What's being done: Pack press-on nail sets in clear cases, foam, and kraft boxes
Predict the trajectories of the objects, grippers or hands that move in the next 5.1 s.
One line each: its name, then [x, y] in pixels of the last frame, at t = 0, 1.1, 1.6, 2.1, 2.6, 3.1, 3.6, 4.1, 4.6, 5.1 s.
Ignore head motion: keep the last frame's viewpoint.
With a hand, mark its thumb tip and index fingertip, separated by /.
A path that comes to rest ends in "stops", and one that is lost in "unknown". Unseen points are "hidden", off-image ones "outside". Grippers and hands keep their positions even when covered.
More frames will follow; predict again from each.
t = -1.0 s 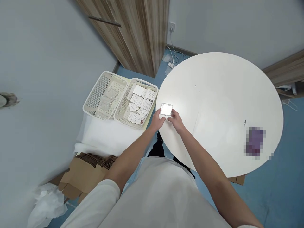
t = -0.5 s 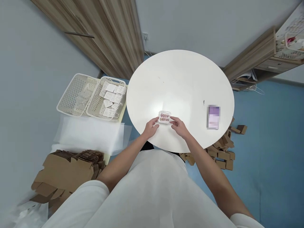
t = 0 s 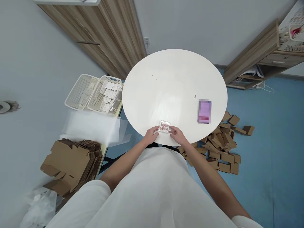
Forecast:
clear case of press-on nails: [164, 127] [162, 121] [162, 121] [163, 119] [163, 121] [157, 133] [158, 126] [161, 121] [161, 121] hidden
white foam wrapping sheet: [168, 113] [169, 113] [168, 110] [169, 109] [169, 109] [164, 119] [165, 113] [166, 115] [165, 115] [162, 124]
left hand: [157, 133]/[160, 127] [155, 139]/[157, 131] [153, 125]/[155, 124] [155, 120]/[158, 115] [159, 128]/[164, 121] [157, 138]/[158, 133] [155, 127]/[157, 125] [153, 121]/[152, 119] [157, 129]/[160, 122] [154, 138]/[158, 133]
right hand: [172, 135]/[169, 127] [165, 134]/[164, 134] [173, 130]/[171, 128] [173, 124]/[171, 120] [164, 129]/[164, 122] [163, 138]/[161, 133] [165, 127]/[164, 124] [172, 120]/[170, 118] [164, 130]/[163, 125] [161, 140]/[161, 133]

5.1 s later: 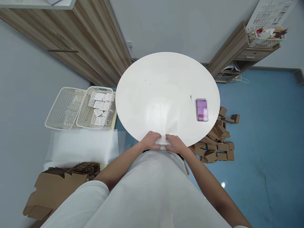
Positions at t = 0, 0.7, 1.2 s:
left hand: [160, 145]/[162, 139] [152, 126]/[152, 125] [164, 139]/[168, 130]
right hand: [167, 145]/[165, 139] [170, 124]/[169, 121] [173, 129]/[178, 123]

